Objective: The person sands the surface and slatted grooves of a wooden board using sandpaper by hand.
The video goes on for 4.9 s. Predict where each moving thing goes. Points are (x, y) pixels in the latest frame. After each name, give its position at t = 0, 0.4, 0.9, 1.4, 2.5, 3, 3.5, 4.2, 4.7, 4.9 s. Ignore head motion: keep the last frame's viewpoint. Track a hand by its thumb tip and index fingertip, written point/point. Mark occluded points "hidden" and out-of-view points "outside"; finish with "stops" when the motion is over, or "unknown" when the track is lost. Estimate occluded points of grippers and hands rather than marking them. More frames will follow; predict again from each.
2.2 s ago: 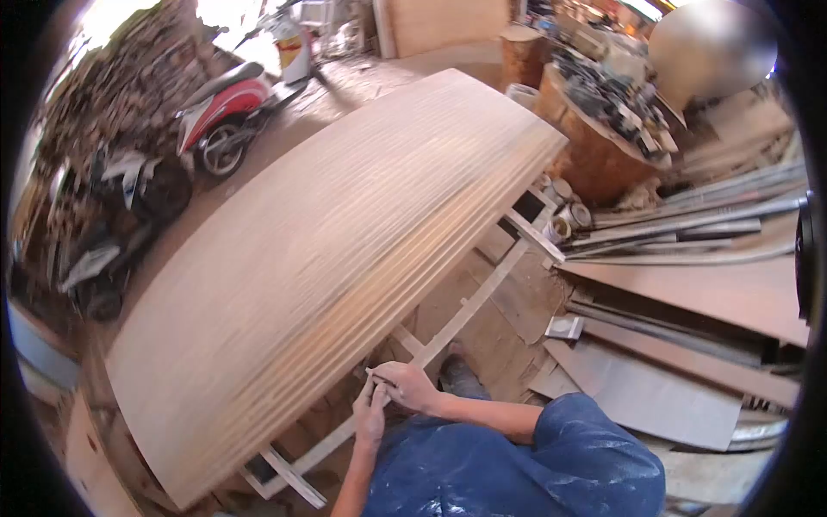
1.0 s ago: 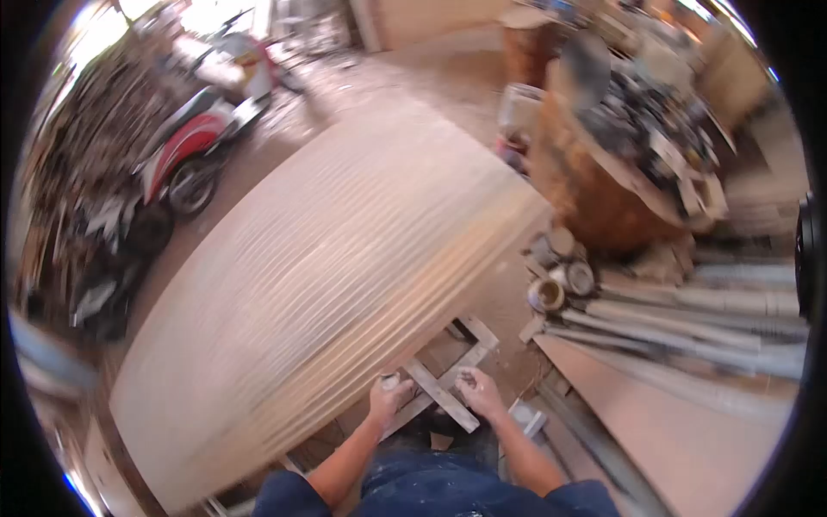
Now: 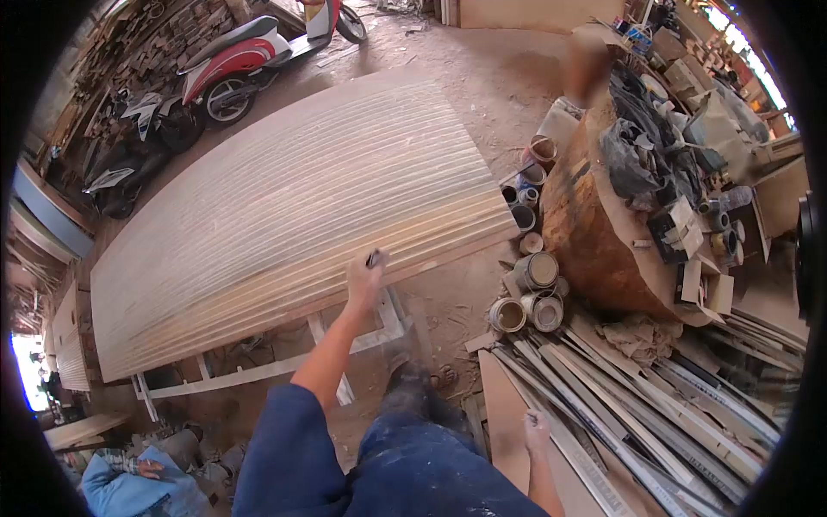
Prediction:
folded piece of sandpaper: (375, 258) (428, 199) (489, 184) (466, 188) (482, 184) (478, 182) (477, 183) (471, 184) (474, 183) (478, 182)
small scrap of sandpaper: (532, 419) (539, 384) (517, 201) (504, 207) stops
left hand: (384, 259)/(380, 261) (433, 197)/(429, 194) (480, 190)/(485, 182) (471, 190)/(475, 183) (483, 185)/(485, 179) stops
right hand: (523, 416)/(526, 411) (530, 381)/(531, 378) (515, 197)/(515, 201) (499, 196)/(503, 211) stops

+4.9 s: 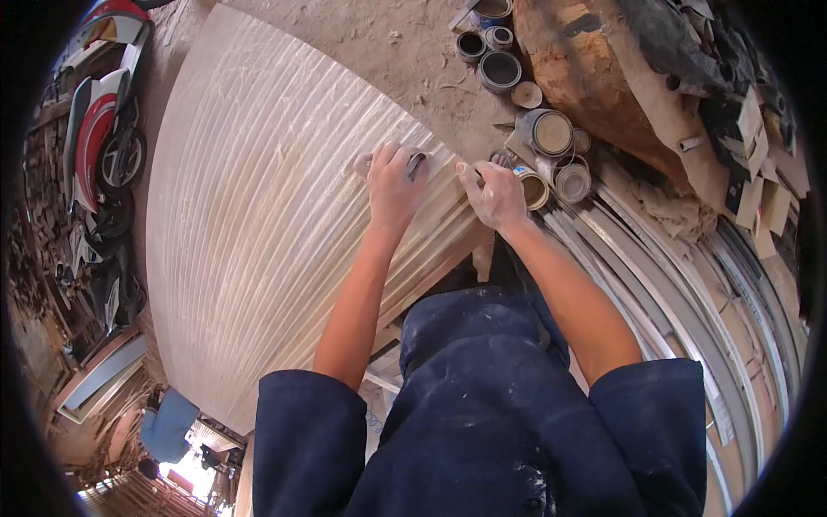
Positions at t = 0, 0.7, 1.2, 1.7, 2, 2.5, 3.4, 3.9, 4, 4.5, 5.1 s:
folded piece of sandpaper: (415, 164) (418, 185) (418, 176) (424, 171) (420, 173) (426, 168) (429, 165) (427, 163) (423, 167) (425, 162) (430, 160)

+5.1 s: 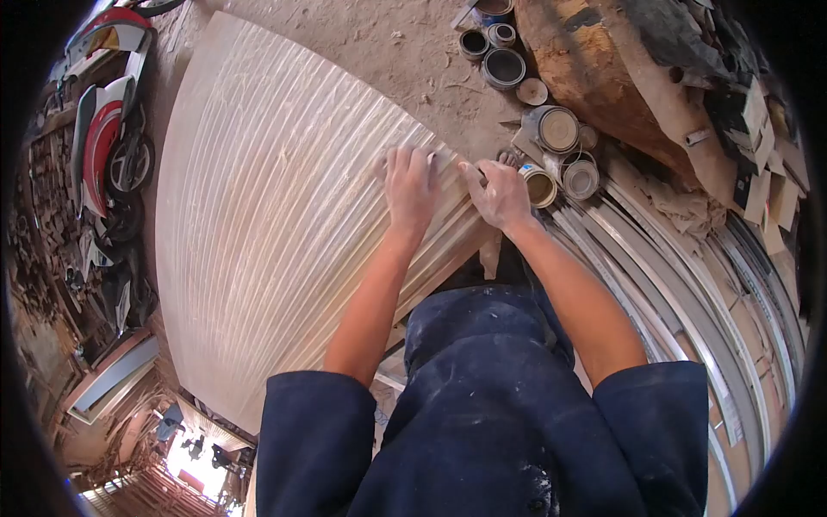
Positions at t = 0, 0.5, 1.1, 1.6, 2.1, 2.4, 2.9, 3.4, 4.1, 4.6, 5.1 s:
folded piece of sandpaper: (432, 160) (418, 176) (554, 165) (554, 124) (560, 78) (454, 118) (441, 130) (399, 184) (402, 193) (419, 179) (436, 128)
left hand: (434, 162)/(430, 154) (421, 175)/(419, 167) (548, 178)/(540, 146) (497, 163)/(451, 147) (601, 157)/(583, 132) (392, 221)/(338, 248) (358, 238)/(325, 282) stops
right hand: (461, 168)/(481, 181) (461, 169)/(481, 181) (555, 167)/(530, 147) (556, 105)/(537, 105) (560, 48)/(551, 38) (447, 125)/(426, 121) (441, 138)/(435, 136) (401, 193)/(395, 189) (406, 198)/(393, 198) (420, 181)/(411, 179) (435, 129)/(425, 123)

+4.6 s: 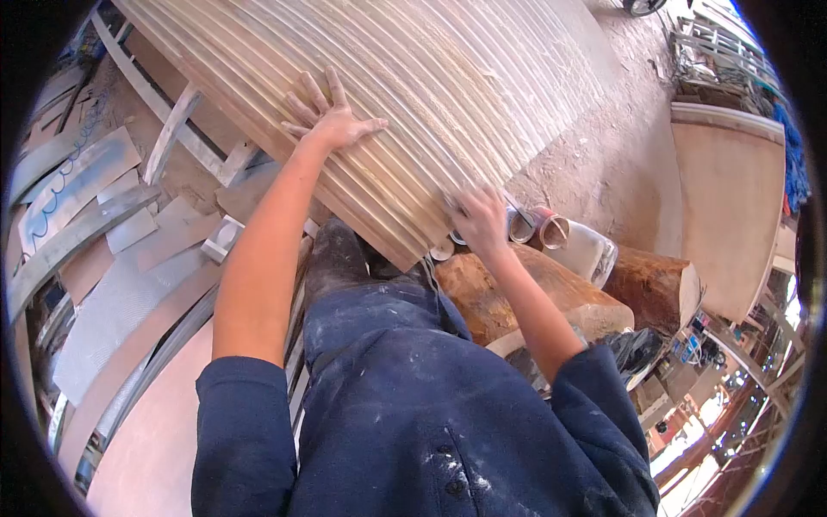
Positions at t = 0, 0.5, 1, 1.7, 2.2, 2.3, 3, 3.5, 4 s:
folded piece of sandpaper: (454, 204) (491, 223) (460, 171) (494, 228) (494, 213) (466, 186) (501, 236) (508, 231) (436, 160)
right hand: (451, 205)/(454, 197) (492, 224)/(493, 213) (451, 174)/(456, 163) (487, 234)/(489, 226) (492, 219)/(494, 208) (463, 187)/(466, 178) (500, 238)/(499, 231) (502, 230)/(503, 222) (438, 166)/(434, 152)

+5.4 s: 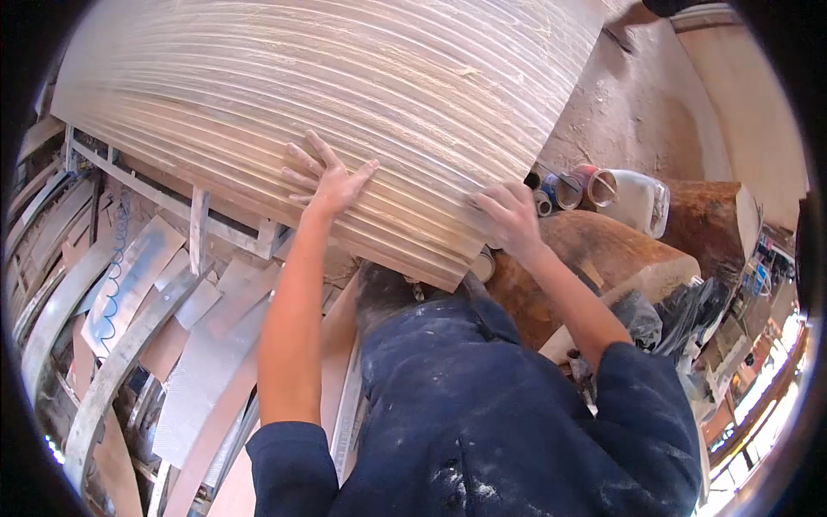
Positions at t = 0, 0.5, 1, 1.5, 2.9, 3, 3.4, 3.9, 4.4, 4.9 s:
folded piece of sandpaper: (476, 204) (470, 199) (555, 248) (586, 317) (254, 106) (314, 129) (217, 98) (293, 121) (396, 163) (362, 143)
left hand: (380, 164)/(306, 134) (374, 160)/(304, 134) (385, 175)/(347, 140) (551, 296)/(532, 255) (213, 124)/(188, 138) (211, 123)/(187, 136) (214, 122)/(190, 136) stops
right hand: (478, 210)/(477, 200) (474, 212)/(470, 197) (555, 255)/(549, 243) (580, 311)/(580, 306) (247, 108)/(251, 103) (307, 126)/(308, 123) (213, 97)/(217, 93) (285, 117)/(286, 111) (386, 166)/(384, 151) (365, 152)/(357, 139)

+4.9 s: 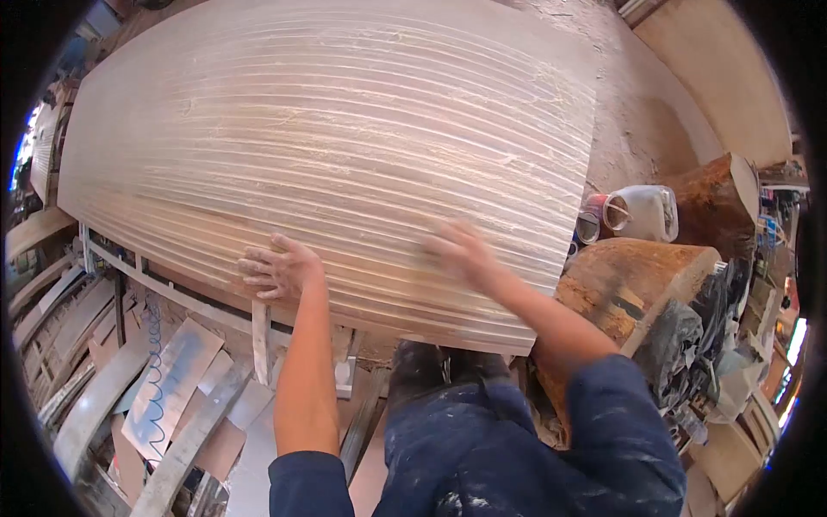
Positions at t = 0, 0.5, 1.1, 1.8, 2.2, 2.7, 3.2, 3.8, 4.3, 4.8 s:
folded piece of sandpaper: (433, 246) (317, 215) (642, 319) (465, 261) (239, 197) (253, 209) (287, 228) (438, 356) (573, 394) (560, 293)
left hand: (275, 236)/(244, 253) (277, 233)/(248, 247) (546, 291)/(507, 260) (372, 263)/(368, 233) (192, 210)/(190, 194) (164, 198)/(161, 187) (155, 199)/(146, 190) (373, 258)/(358, 226) (575, 333)/(579, 308) (420, 284)/(426, 260)
right hand: (437, 253)/(428, 242) (330, 233)/(316, 221) (638, 314)/(639, 309) (472, 266)/(465, 253) (240, 203)/(235, 198) (258, 210)/(249, 202) (286, 222)/(282, 216) (424, 350)/(425, 339) (567, 383)/(568, 378) (562, 299)/(559, 288)

